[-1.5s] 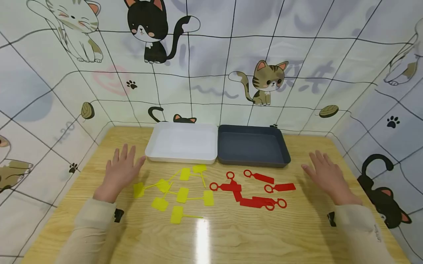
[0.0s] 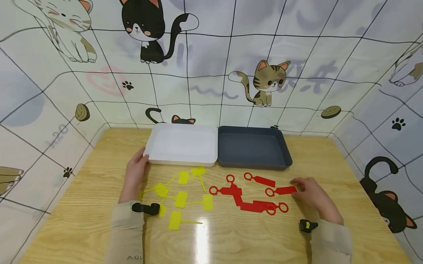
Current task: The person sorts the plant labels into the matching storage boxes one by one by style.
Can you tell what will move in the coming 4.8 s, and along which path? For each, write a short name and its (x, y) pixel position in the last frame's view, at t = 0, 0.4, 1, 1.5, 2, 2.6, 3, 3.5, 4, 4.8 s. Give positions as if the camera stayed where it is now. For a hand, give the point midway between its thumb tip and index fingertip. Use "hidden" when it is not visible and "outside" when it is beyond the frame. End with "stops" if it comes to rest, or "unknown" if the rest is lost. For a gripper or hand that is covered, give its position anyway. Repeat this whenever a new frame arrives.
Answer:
red ring-top plant label: (283, 191) (282, 190) (279, 187) (281, 185) (279, 178) (270, 153) (274, 150) (272, 153) (269, 156) (267, 156)
right hand: (294, 189) (293, 192) (290, 190) (292, 190) (289, 184) (281, 158) (283, 157) (280, 158) (277, 160) (274, 163)

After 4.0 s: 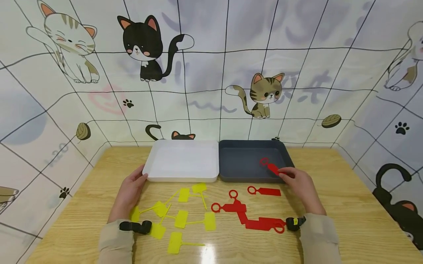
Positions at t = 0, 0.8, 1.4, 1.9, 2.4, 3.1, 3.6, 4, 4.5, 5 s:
right hand: (281, 172) (278, 175) (275, 177) (275, 176) (275, 176) (279, 171) (277, 182) (275, 190) (271, 195) (269, 199)

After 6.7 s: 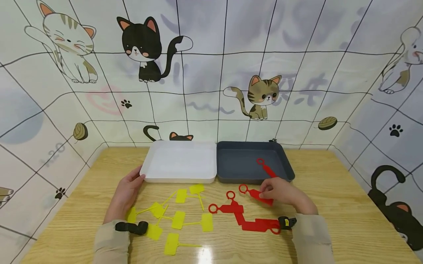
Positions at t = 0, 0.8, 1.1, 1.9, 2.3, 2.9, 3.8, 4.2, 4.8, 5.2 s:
red ring-top plant label: (256, 195) (248, 178) (251, 171) (271, 160) (268, 162) (263, 168) (261, 169) stops
right hand: (263, 195) (256, 181) (260, 171) (274, 163) (272, 167) (265, 173) stops

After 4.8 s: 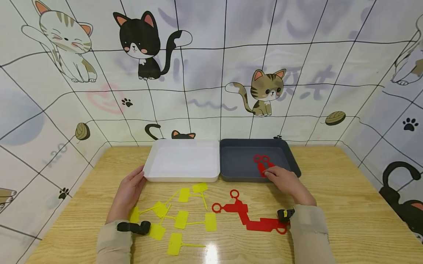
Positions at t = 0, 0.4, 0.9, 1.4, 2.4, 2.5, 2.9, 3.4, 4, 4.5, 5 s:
right hand: (268, 174) (268, 174) (268, 174) (268, 174) (270, 163) (270, 162) (265, 162) (261, 162) (260, 177) (263, 203) (268, 223)

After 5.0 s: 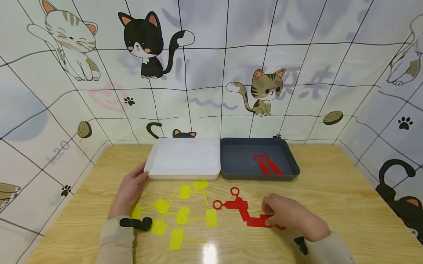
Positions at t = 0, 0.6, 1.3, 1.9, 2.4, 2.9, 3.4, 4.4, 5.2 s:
red ring-top plant label: (260, 222) (260, 222) (262, 218) (263, 212) (267, 211) (266, 208) (265, 198) (252, 168) (255, 158)
red ring-top plant label: (266, 217) (277, 226) (279, 227) (278, 227) (273, 229) stops
right hand: (268, 219) (269, 222) (268, 218) (269, 210) (275, 210) (269, 206) (270, 197) (258, 171) (259, 158)

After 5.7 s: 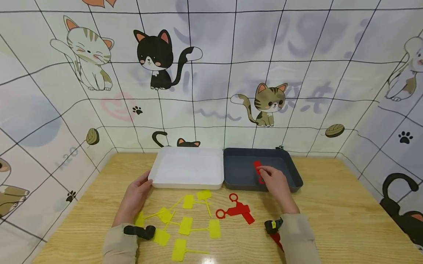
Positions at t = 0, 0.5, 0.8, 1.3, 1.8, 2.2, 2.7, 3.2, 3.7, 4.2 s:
red ring-top plant label: (259, 171) (256, 169) (253, 170) (253, 175) (252, 177) (250, 179) stops
right hand: (261, 169) (257, 171) (255, 174) (252, 179) (252, 181) (252, 181) (253, 181) (253, 173) (254, 168) (253, 176)

